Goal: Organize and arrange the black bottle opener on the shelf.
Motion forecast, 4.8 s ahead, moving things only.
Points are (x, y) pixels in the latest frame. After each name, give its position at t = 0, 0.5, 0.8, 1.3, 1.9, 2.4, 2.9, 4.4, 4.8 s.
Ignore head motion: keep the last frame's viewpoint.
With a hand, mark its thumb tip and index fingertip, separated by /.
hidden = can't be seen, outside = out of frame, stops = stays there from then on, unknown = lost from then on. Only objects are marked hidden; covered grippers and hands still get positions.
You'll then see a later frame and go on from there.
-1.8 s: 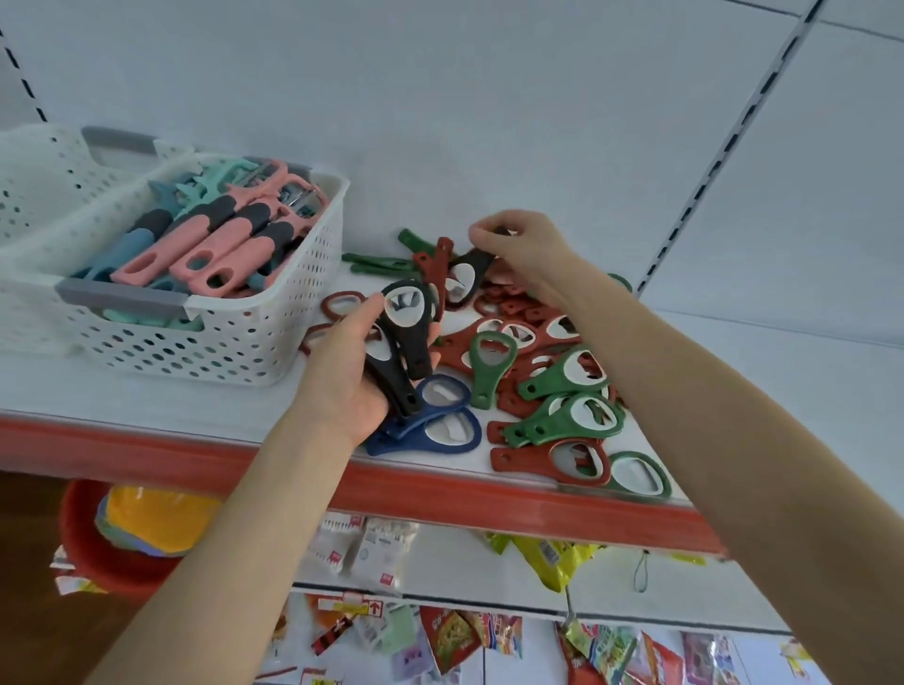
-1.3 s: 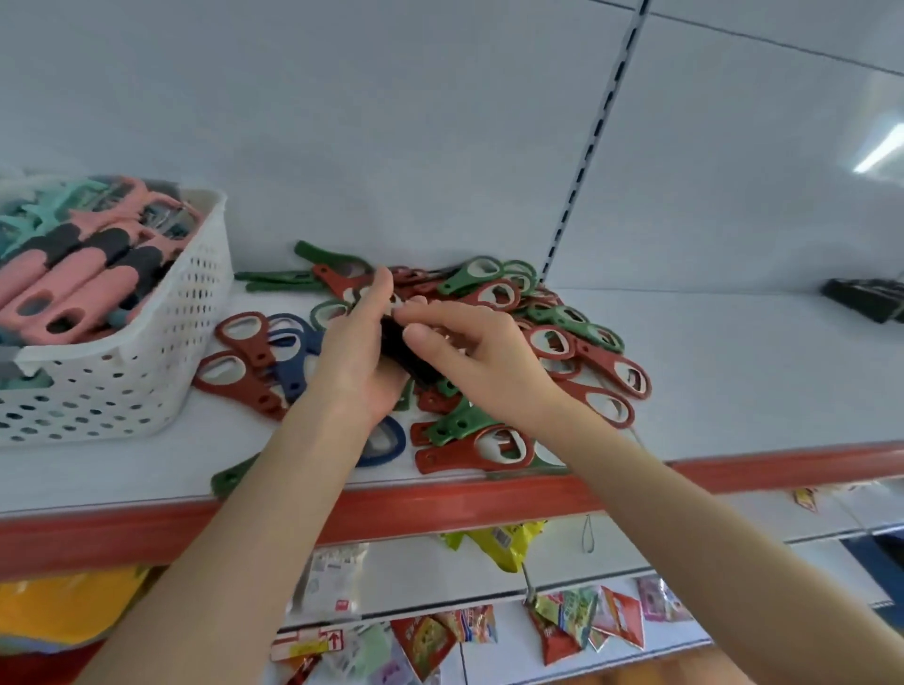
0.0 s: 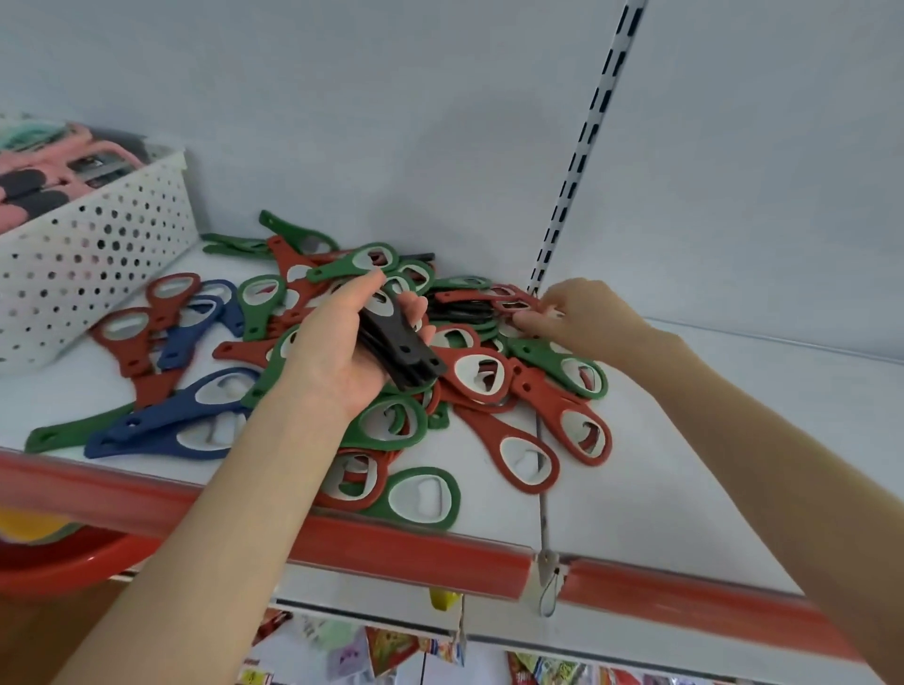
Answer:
stack of black bottle openers: (395, 339) (394, 344) (392, 345) (392, 345) (397, 345) (392, 346) (374, 328) (636, 378) (815, 459)
small bunch of black bottle openers: (459, 309) (459, 309) (459, 309) (447, 292) (480, 239) (441, 286) (433, 251) hidden hidden
left hand: (391, 271)/(398, 282) (393, 278)/(401, 288) (391, 277)/(396, 287) (389, 276)/(396, 287) (391, 269)/(400, 283) (402, 268)/(449, 271) (352, 221)/(419, 249) (671, 350)/(638, 290) (833, 466)/(785, 389)
right hand: (511, 313)/(536, 320) (460, 309)/(463, 279) (491, 310)/(481, 300) (450, 305)/(458, 285) (518, 212)/(507, 230) (449, 248)/(437, 259) (467, 231)/(455, 235) (643, 407)/(625, 412) (836, 492)/(808, 449)

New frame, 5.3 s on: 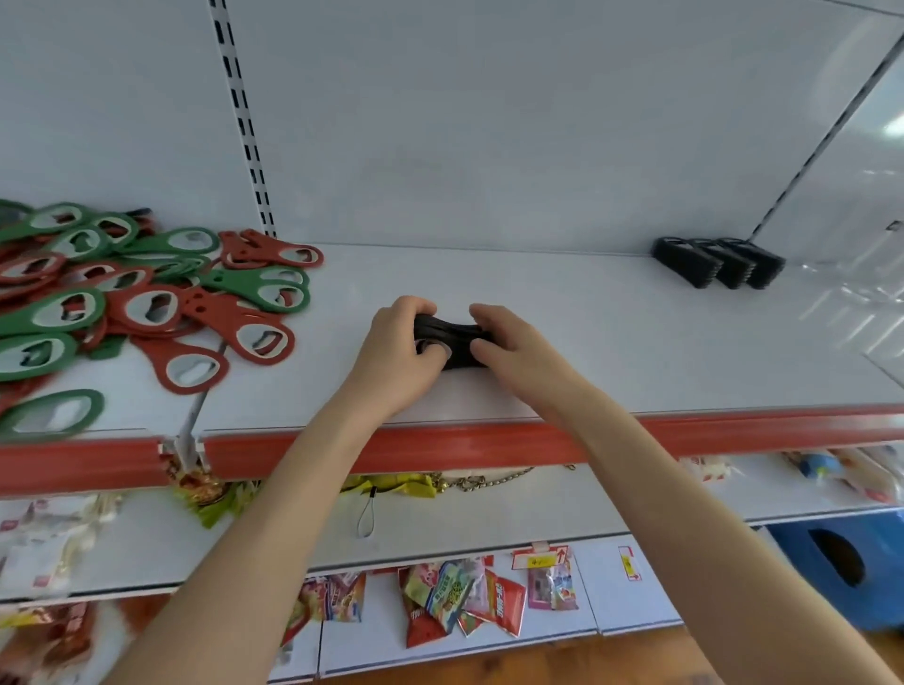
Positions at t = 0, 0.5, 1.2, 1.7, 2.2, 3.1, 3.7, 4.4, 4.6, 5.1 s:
stack of black bottle openers: (452, 342) (444, 332) (426, 328) (408, 280) (466, 291) (712, 255) (675, 259) (668, 251) stops
left hand: (440, 335)/(433, 294) (425, 330)/(432, 292) (404, 321)/(408, 276) (396, 229)/(401, 248) (449, 224)/(472, 230) (639, 214)/(655, 228) (622, 288)/(592, 287) stops
right hand: (473, 340)/(467, 303) (460, 336)/(454, 313) (459, 348)/(452, 313) (454, 297)/(442, 300) (494, 281)/(498, 278) (678, 279)/(683, 254) (668, 278)/(672, 260) stops

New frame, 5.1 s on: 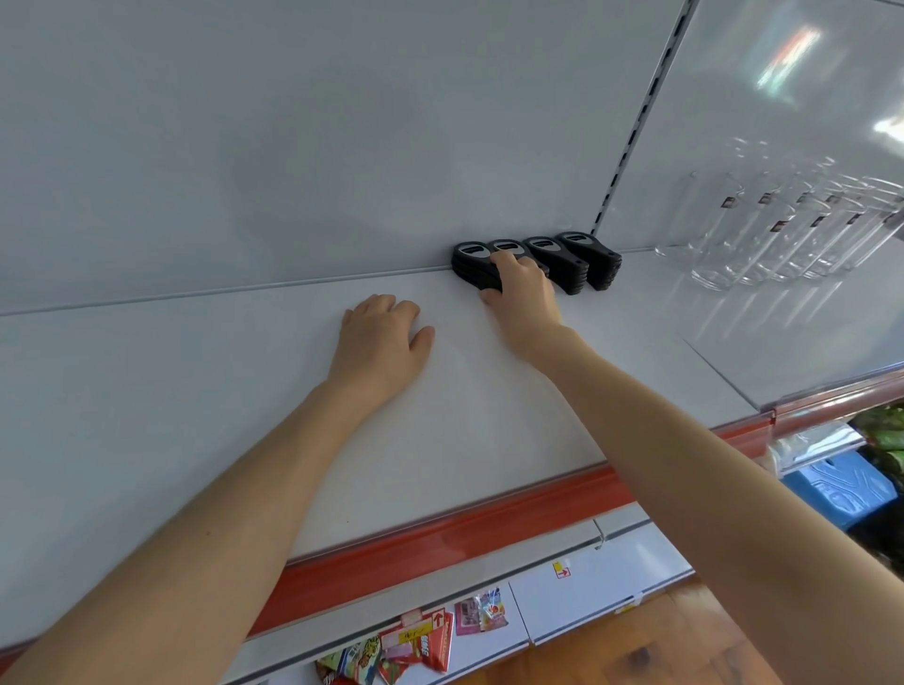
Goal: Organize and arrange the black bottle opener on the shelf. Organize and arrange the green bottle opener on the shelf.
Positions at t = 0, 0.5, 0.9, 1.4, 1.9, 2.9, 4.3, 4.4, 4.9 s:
stack of black bottle openers: (476, 266) (474, 266) (474, 266) (466, 264) (458, 262) stops
left hand: (425, 322)/(409, 311) (425, 323)/(409, 311) (432, 320)/(411, 314) (381, 308)/(356, 285) outside outside outside outside outside
right hand: (490, 288)/(496, 264) (501, 272)/(502, 290) (497, 270)/(499, 283) (397, 248)/(398, 225) outside outside outside outside outside

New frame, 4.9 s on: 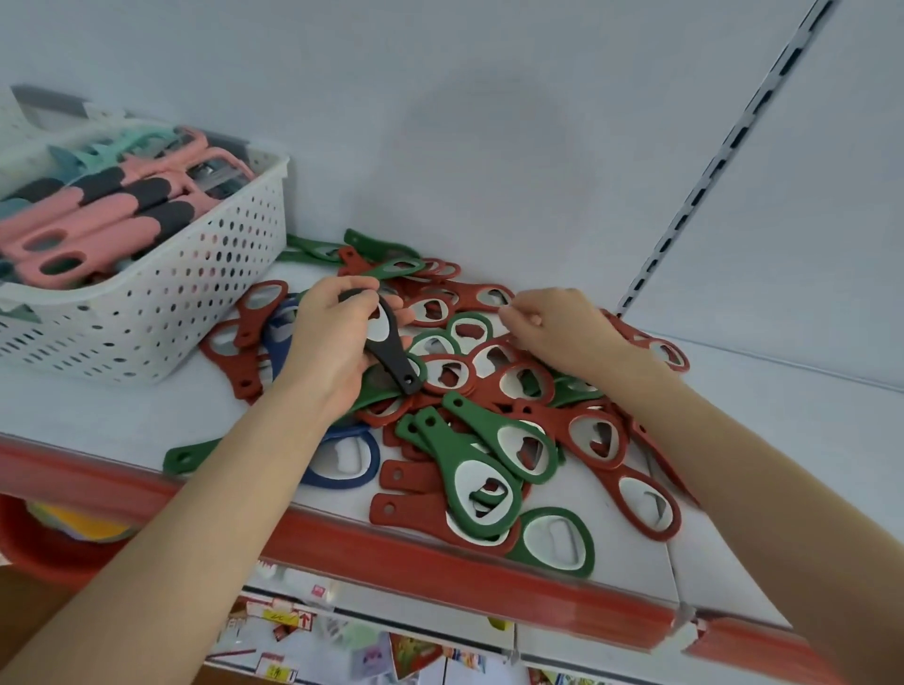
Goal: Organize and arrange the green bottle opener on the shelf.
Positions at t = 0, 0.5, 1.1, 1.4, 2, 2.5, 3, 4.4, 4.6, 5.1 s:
single black bottle opener: (386, 339) (386, 342) (383, 342) (395, 347) (397, 349) (373, 348) (355, 346) (625, 379) (807, 402) outside
left hand: (371, 295)/(380, 280) (372, 298)/(382, 282) (369, 299)/(379, 283) (386, 295)/(396, 285) (390, 290)/(395, 287) (359, 291)/(363, 287) (335, 288)/(344, 282) (622, 337)/(644, 332) (821, 397)/(829, 383) outside
right hand: (505, 302)/(519, 330) (486, 306)/(503, 281) (494, 296)/(497, 292) (516, 393)/(510, 348) (559, 404)/(556, 356) (498, 411)/(506, 363) (419, 391)/(413, 349) (662, 441)/(668, 450) (899, 479)/(889, 482) outside

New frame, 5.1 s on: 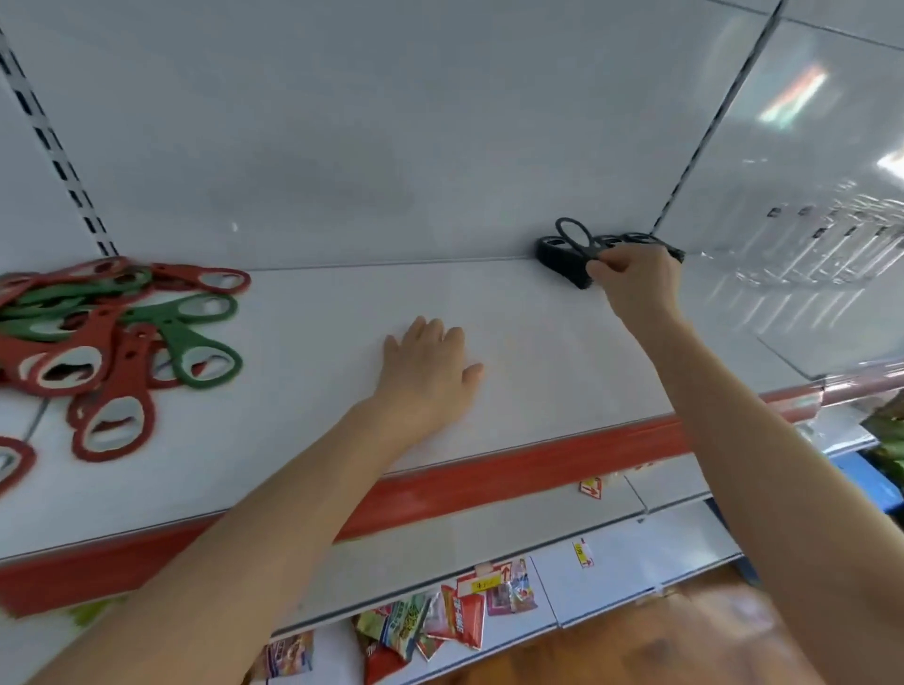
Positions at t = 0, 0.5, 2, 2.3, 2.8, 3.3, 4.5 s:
single black bottle opener: (581, 242) (583, 242) (614, 241) (615, 239) hidden hidden hidden
left hand: (477, 359)/(449, 356) (490, 359)/(448, 345) (493, 360)/(454, 339) (484, 354)/(455, 335) (446, 335)/(422, 309) (62, 410)/(71, 396) outside
right hand: (601, 269)/(610, 290) (589, 251)/(587, 262) (621, 252)/(616, 265) (620, 251)/(613, 267) (489, 234)/(494, 224) (171, 318)/(202, 304) (190, 310)/(205, 301)

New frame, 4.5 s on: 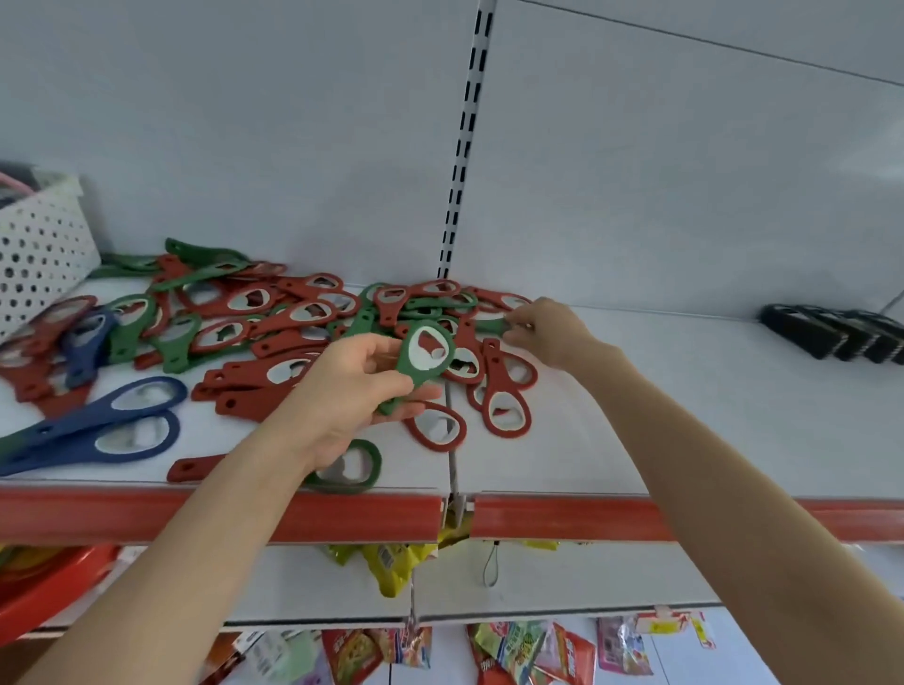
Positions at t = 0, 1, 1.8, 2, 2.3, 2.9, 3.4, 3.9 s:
bunch of green bottle openers: (418, 362) (364, 337) (344, 345) (334, 347) (348, 347) (359, 344) (337, 361) (271, 354)
green bottle opener: hidden (416, 306) (412, 310) (412, 313) (413, 284) (366, 323) hidden hidden
green bottle opener: hidden (427, 329) (427, 329) (427, 329) (427, 329) (427, 325) (359, 334) (277, 333)
green bottle opener: hidden (402, 358) (402, 358) (402, 358) (402, 358) (402, 358) (402, 358) (354, 346)
left hand: (413, 382)/(426, 356) (378, 342)/(374, 289) (355, 328)/(373, 307) (343, 329)/(362, 302) (333, 285)/(380, 309) (369, 319)/(387, 304) (334, 286)/(379, 312) (275, 349)/(297, 303)
right hand: (507, 330)/(506, 324) (444, 301)/(453, 295) (418, 305)/(421, 299) (426, 308)/(429, 317) (452, 255)/(442, 262) (428, 327)/(431, 307) (366, 309)/(347, 299) (365, 341)/(368, 316)

